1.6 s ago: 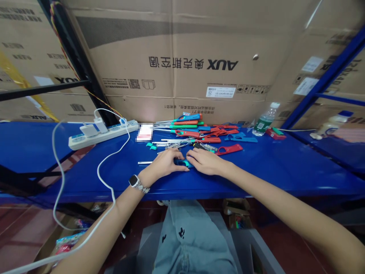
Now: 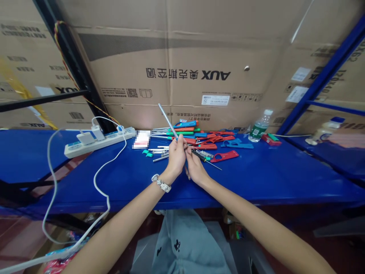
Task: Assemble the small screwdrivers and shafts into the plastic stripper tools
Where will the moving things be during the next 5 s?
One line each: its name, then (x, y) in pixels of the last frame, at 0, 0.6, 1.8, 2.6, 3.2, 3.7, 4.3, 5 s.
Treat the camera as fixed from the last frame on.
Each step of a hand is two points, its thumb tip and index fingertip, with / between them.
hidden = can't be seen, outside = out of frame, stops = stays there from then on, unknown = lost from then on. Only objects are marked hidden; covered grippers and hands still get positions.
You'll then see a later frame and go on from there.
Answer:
blue plastic tool with long metal shaft: (176, 138) (183, 148) (179, 159) (179, 159) (144, 160) (142, 159) (169, 152) (165, 154)
small green plastic collar: (149, 155) (149, 155) (149, 155) (149, 155) hidden hidden (203, 141) (192, 147)
left hand: (183, 129)/(184, 144) (187, 149)/(184, 151) (180, 161)/(179, 163) (178, 165)/(176, 165) (138, 166)/(133, 172) (136, 167)/(132, 171) (166, 156)/(161, 160) (161, 158)/(157, 161)
right hand: (185, 148)/(176, 154) (199, 144)/(197, 156) (182, 154)/(189, 166) (177, 155)/(185, 165) (157, 155)/(158, 155) (154, 153)/(154, 153) (202, 136)/(205, 141) (192, 143)/(196, 145)

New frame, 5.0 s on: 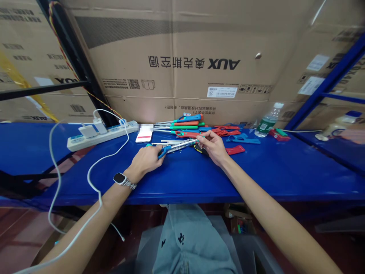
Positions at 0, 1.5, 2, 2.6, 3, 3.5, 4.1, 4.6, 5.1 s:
blue plastic tool with long metal shaft: (169, 148) (168, 150) (169, 151) (170, 152) (172, 150) (174, 150) (184, 145) (189, 137) (180, 153)
small green plastic collar: (199, 141) (199, 139) (200, 141) (193, 146) (173, 150) (174, 149) (188, 142) (191, 133) (177, 149)
left hand: (165, 152)/(160, 155) (170, 151)/(172, 147) (171, 151)/(173, 147) (173, 152)/(174, 149) (169, 154)/(171, 141) (167, 155)/(172, 143) (168, 156)/(168, 155) (182, 156)/(186, 153) (170, 163)/(170, 167)
right hand: (198, 137)/(202, 139) (202, 133)/(204, 145) (200, 135)/(203, 149) (192, 140)/(198, 151) (171, 145)/(178, 157) (164, 147)/(174, 165) (184, 135)/(188, 149) (176, 149)/(180, 149) (183, 166)/(182, 157)

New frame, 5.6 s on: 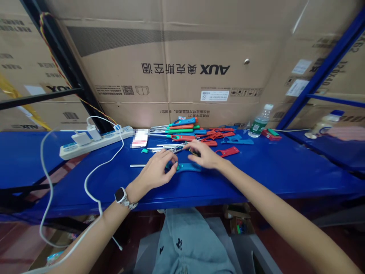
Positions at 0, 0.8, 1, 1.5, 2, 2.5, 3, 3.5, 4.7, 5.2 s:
blue plastic tool with long metal shaft: (171, 167) (162, 172) stops
black and yellow screwdriver: (198, 154) (199, 153) (194, 138) (181, 134) (178, 141) (184, 138) (187, 137) (185, 137) (185, 137) (189, 137)
left hand: (177, 163)/(177, 164) (180, 165)/(181, 164) (175, 155)/(176, 157) (178, 150)/(176, 152) (171, 146)/(171, 151) (169, 153)/(173, 150) (177, 155)/(176, 156) (178, 156)/(176, 158) (177, 155)/(177, 157) (185, 160)/(180, 154)
right hand: (187, 156)/(182, 150) (194, 152)/(196, 148) (189, 131)/(191, 130) (179, 133)/(181, 138) (174, 141)/(176, 143) (179, 136)/(181, 139) (181, 135)/(183, 139) (180, 135)/(182, 139) (180, 136)/(181, 138) (182, 136)/(185, 136)

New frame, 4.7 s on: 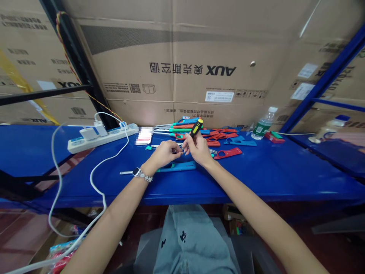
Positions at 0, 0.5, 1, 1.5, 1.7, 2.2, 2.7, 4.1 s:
blue plastic tool with long metal shaft: (164, 169) (164, 169) (159, 167) (157, 166) stops
black and yellow screwdriver: (193, 133) (196, 134) (197, 136) (194, 137) (192, 138) (191, 139) (190, 140) (186, 140)
left hand: (181, 153)/(180, 155) (188, 159)/(184, 153) (187, 168)/(183, 163) (186, 166)/(183, 161) (186, 166)/(183, 162) (185, 165)/(182, 160) (185, 165)/(181, 161) (197, 125)/(192, 121)
right hand: (185, 135)/(185, 136) (187, 134)/(189, 134) (188, 136)/(192, 137) (185, 138)/(187, 138) (182, 139)/(186, 140) (181, 141)/(184, 140) (180, 142)/(184, 141) (178, 144)/(184, 140)

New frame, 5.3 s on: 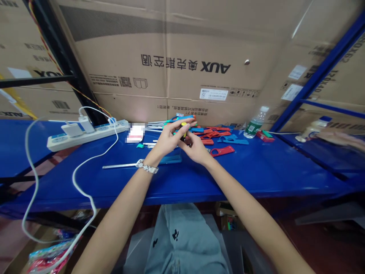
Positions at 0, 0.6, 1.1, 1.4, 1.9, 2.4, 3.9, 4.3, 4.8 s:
left hand: (193, 126)/(197, 123) (191, 121)/(197, 119) (189, 119)/(195, 124) (193, 122)/(187, 119) (184, 116)/(196, 121) (179, 161)/(178, 155) stops
right hand: (173, 141)/(176, 138) (176, 142)/(178, 141) (174, 140)/(178, 138) (174, 141)/(183, 142) (178, 141)/(182, 144) (173, 142)/(178, 136) (173, 140)/(180, 141) (174, 141)/(173, 142) (170, 142)/(179, 140)

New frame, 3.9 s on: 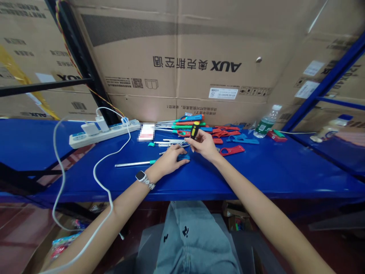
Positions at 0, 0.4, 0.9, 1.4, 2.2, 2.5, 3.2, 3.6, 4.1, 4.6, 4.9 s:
blue plastic tool with long metal shaft: (157, 161) (157, 161) (157, 161) (158, 162) (158, 160) (162, 161) (180, 130) (179, 127) (182, 126) (180, 124) (178, 120)
small green plastic collar: (152, 162) (153, 162) (152, 162) (153, 162) hidden hidden (176, 130) hidden hidden hidden hidden
black and yellow screwdriver: (193, 135) (190, 135) (192, 136) (187, 137) (202, 158) (202, 158) (202, 161) stops
left hand: (189, 160)/(188, 156) (188, 161)/(188, 156) (188, 161)/(188, 157) (189, 162)/(190, 157) (173, 166)/(170, 156) (173, 163)/(173, 157) (176, 131)/(180, 123) (177, 133)/(178, 123) (181, 127)/(182, 121) (174, 130)/(180, 120) (176, 122)/(181, 116)
right hand: (184, 139)/(191, 140) (186, 140)/(184, 140) (181, 141)/(189, 138) (180, 142)/(192, 142) (199, 161)/(205, 162) (198, 158)/(203, 158) (197, 134)/(195, 129) (188, 131)/(185, 121) (197, 130)/(190, 123) (195, 131)/(184, 117) (195, 127)/(189, 114)

